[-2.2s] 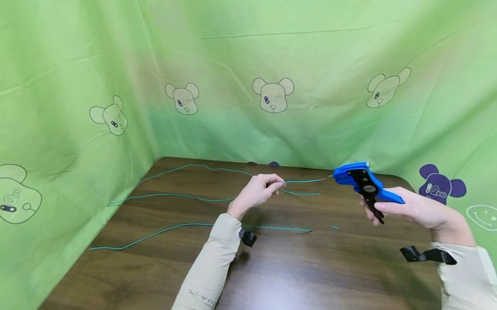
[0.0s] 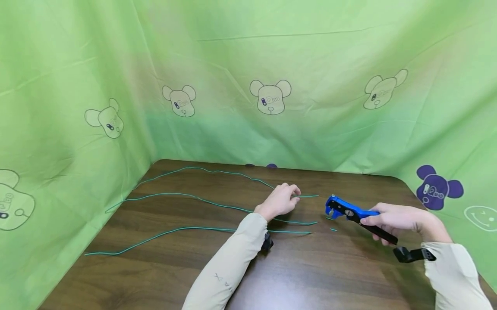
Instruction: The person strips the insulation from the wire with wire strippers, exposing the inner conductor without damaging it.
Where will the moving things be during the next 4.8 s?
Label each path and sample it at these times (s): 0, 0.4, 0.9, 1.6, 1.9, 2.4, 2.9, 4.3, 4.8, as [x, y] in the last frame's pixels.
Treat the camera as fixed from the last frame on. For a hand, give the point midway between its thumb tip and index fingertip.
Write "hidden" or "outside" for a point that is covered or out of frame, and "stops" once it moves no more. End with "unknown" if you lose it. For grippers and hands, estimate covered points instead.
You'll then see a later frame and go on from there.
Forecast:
blue and black wire stripper: [354, 214] [355, 213] [355, 211] [353, 206] [351, 202] [347, 193] [345, 186] [324, 182] [323, 187]
left hand: [313, 198] [318, 198] [317, 202] [315, 199] [313, 197] [314, 198] [313, 197] [296, 186] [295, 182]
right hand: [378, 224] [379, 223] [380, 222] [375, 216] [372, 211] [369, 206] [365, 200] [335, 199] [331, 207]

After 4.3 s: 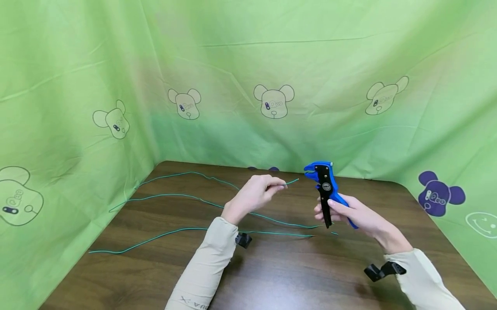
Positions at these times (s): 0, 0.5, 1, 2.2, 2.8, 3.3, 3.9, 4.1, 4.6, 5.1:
blue and black wire stripper: [326, 185] [325, 190] [324, 193] [322, 196] [322, 196] [321, 197] [320, 196] stops
right hand: [337, 202] [333, 210] [331, 215] [330, 219] [329, 219] [329, 221] [329, 223] [328, 222] [326, 217] [326, 217]

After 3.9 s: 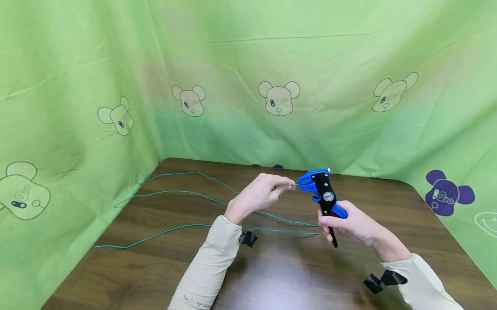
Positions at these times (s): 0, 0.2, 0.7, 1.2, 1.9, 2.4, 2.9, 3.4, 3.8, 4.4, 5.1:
blue and black wire stripper: [326, 195] [326, 194] [327, 190] [327, 191] [331, 188] [333, 186] [345, 180] [356, 178] [352, 179] [348, 185] [349, 200]
green insulated wire: [219, 181] [219, 181] [219, 181] [219, 181] [218, 181] [218, 180] [215, 175] [220, 176] [221, 177] [221, 177] [220, 169]
left hand: [307, 187] [307, 186] [307, 184] [305, 184] [304, 183] [303, 182] [298, 176] [306, 181] [312, 185] [314, 199] [305, 207]
right hand: [335, 222] [334, 221] [332, 216] [332, 215] [336, 214] [339, 212] [351, 206] [360, 199] [361, 193] [362, 198] [367, 207]

